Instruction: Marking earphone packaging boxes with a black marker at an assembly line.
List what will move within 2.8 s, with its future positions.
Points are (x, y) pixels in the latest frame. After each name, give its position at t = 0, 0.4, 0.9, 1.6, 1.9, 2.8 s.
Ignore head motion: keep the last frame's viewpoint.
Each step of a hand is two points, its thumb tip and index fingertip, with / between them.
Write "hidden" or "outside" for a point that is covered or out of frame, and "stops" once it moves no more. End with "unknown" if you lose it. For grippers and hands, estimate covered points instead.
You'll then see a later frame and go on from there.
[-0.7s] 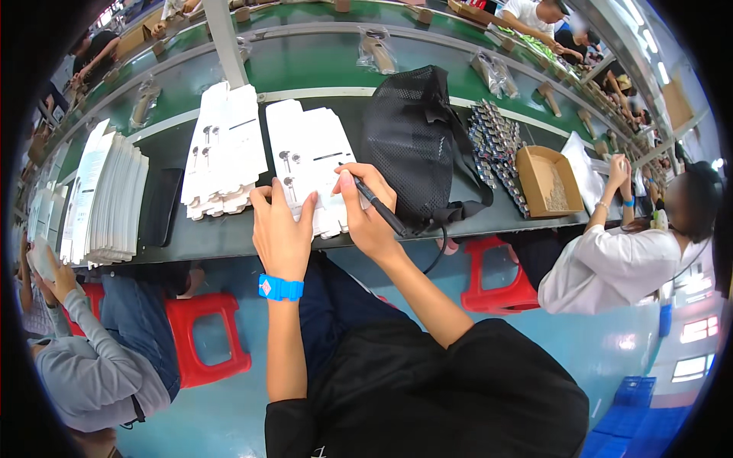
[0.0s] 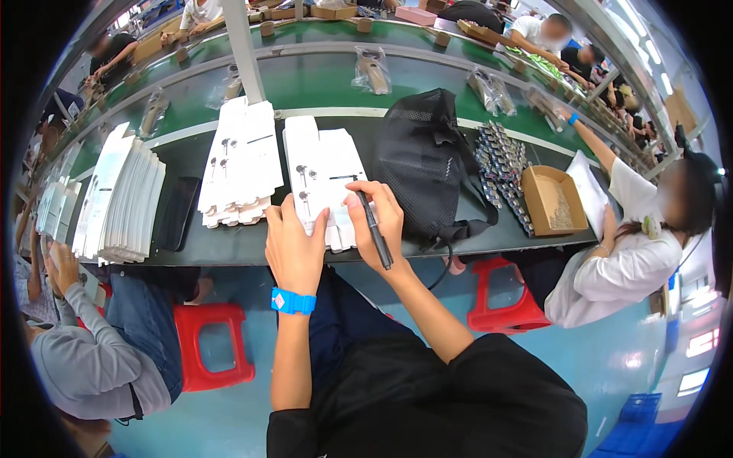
black marker pen: (374, 229) (380, 228) (355, 220) stops
flat white earphone box: (324, 181) (327, 163) (242, 156) (240, 163) stops
left hand: (320, 209)/(290, 199) (306, 201)/(295, 199) (216, 172)/(199, 169) (270, 149)/(241, 108) (266, 146)/(239, 109) (269, 157)/(244, 110)
right hand: (351, 198)/(351, 188) (359, 199)/(365, 181) (343, 202)/(342, 183) (337, 206)/(338, 185) stops

